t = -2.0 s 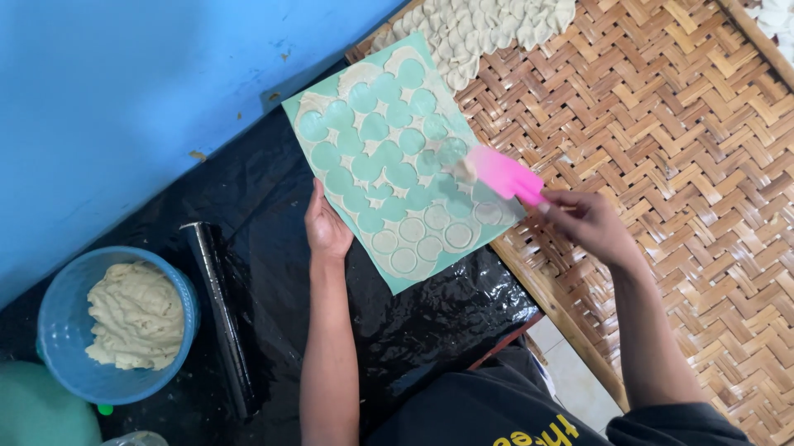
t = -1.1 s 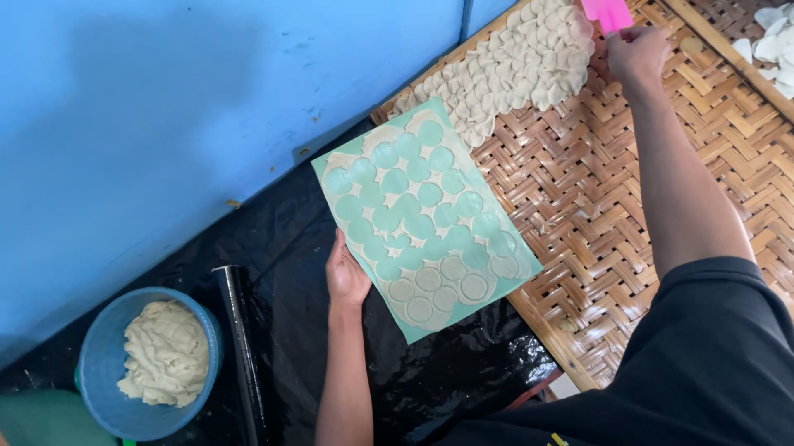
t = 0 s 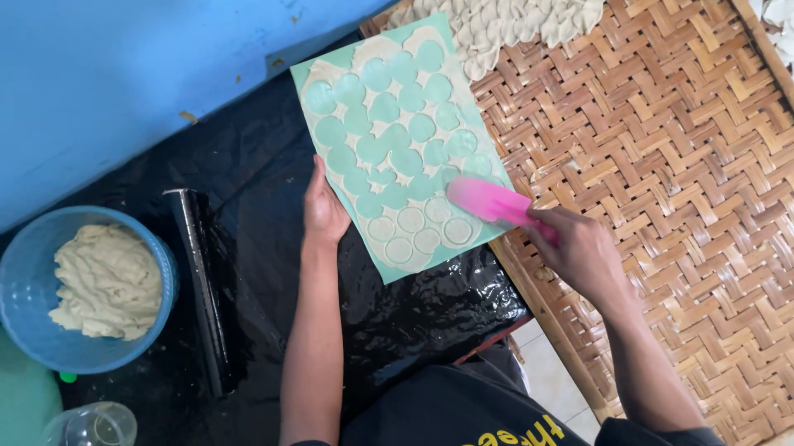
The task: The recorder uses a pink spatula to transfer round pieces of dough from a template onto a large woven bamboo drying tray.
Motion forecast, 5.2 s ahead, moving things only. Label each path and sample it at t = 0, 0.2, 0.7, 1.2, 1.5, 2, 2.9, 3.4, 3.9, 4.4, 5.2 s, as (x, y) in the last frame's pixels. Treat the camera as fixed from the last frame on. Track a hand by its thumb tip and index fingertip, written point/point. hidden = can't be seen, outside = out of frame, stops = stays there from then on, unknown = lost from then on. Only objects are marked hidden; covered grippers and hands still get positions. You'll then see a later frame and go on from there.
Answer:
green template sheet: (401, 149) (400, 148) (402, 147) (402, 147) (403, 146) (403, 149) (416, 154) (413, 152) (397, 142) stops
pink spatula: (494, 203) (493, 205) (486, 208) (489, 199) (481, 208) (492, 201) outside outside (486, 157) (453, 210) (448, 220)
right hand: (529, 230)/(530, 215) (522, 230)/(527, 217) (516, 233)/(519, 217) (522, 226)/(523, 210) (515, 227)/(514, 212) (534, 226)/(527, 219) outside outside (522, 185)/(526, 171) (484, 234)/(488, 218) (485, 240)/(486, 232)

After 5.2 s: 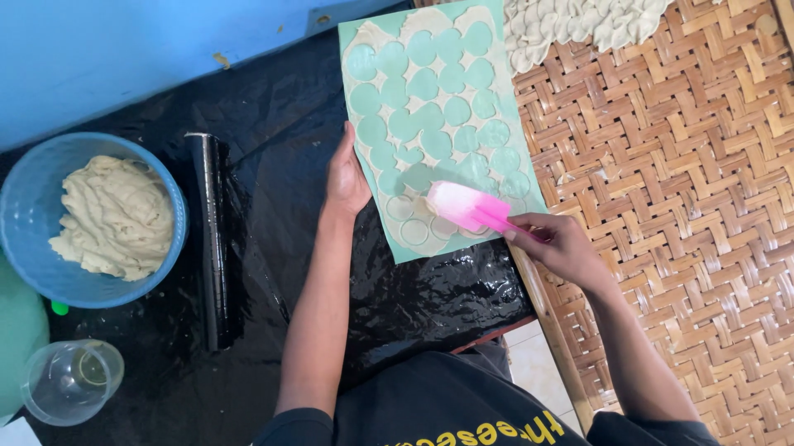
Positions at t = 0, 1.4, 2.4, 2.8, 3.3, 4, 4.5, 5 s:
pink spatula: (474, 209) outside (448, 197) (443, 195) (442, 200) (586, 87) (726, 2) (719, 3)
round dough piece: (399, 207) (399, 207) (399, 207) (399, 207) (401, 201) (551, 57) hidden hidden
right hand: (510, 235)/(510, 228) (720, 28)/(733, 19) (481, 227)/(482, 211) (474, 222)/(474, 206) (477, 222)/(475, 206) (596, 133)/(592, 129) (714, 19)/(704, 26) (709, 31)/(713, 34)

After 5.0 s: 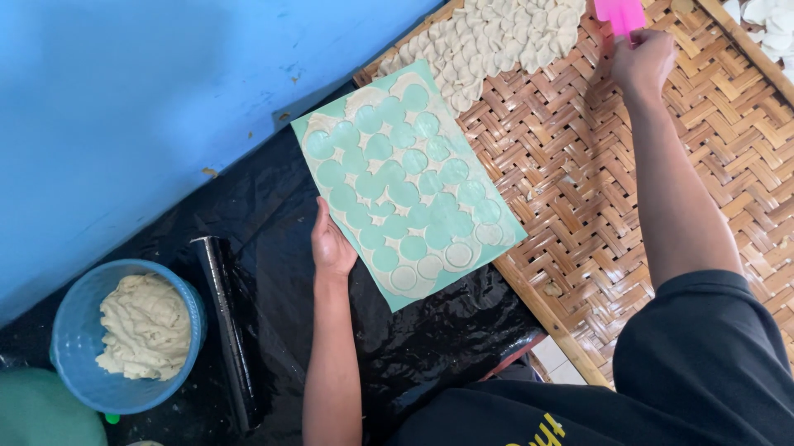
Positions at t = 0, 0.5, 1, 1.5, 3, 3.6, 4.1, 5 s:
green template sheet: (408, 186) (401, 180) (388, 179) (388, 177) (411, 190) (410, 189) (413, 186) (402, 177)
pink spatula: (623, 14) (511, 102) (427, 256) (427, 257) (616, 26) (621, 22) (538, 136) (466, 257)
round dough piece: (403, 278) (403, 278) (403, 278) (403, 278) (585, 4) hidden hidden hidden
right hand: (623, 38)/(629, 39) (538, 136)/(541, 131) (467, 271)/(464, 255) (465, 272)/(461, 253) (618, 56)/(611, 65) (628, 60)/(627, 52) (555, 173)/(562, 161) (501, 280)/(501, 266)

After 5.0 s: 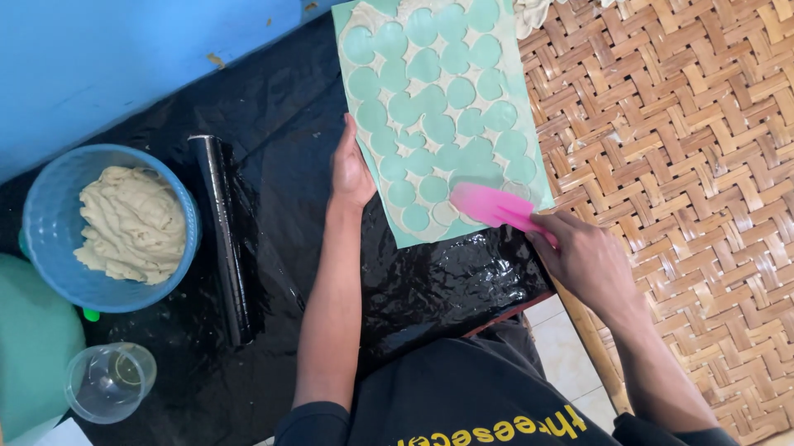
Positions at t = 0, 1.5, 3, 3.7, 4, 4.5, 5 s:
green template sheet: (443, 109) (450, 129) (431, 112) (435, 112) (436, 111) (444, 113) (443, 115)
pink spatula: (499, 208) outside (534, 198) (521, 205) (545, 171) (714, 1) outside
round dough piece: (484, 207) (484, 207) (484, 207) (475, 205) (501, 167) outside hidden
right hand: (532, 238)/(533, 223) (709, 13)/(696, 23) (570, 228)/(575, 211) (562, 228)/(562, 214) (581, 206)/(572, 202) (703, 47)/(697, 48) (715, 45)/(718, 39)

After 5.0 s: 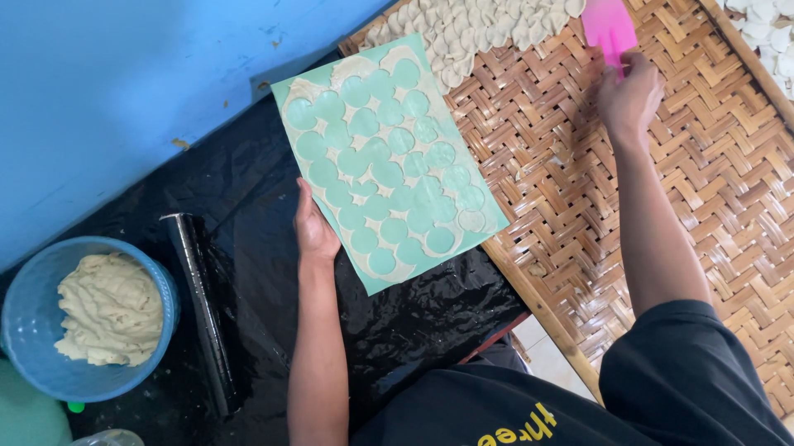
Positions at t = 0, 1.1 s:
pink spatula: (612, 30) (518, 212)
right hand: (616, 67)/(618, 62) (554, 234)/(562, 224)

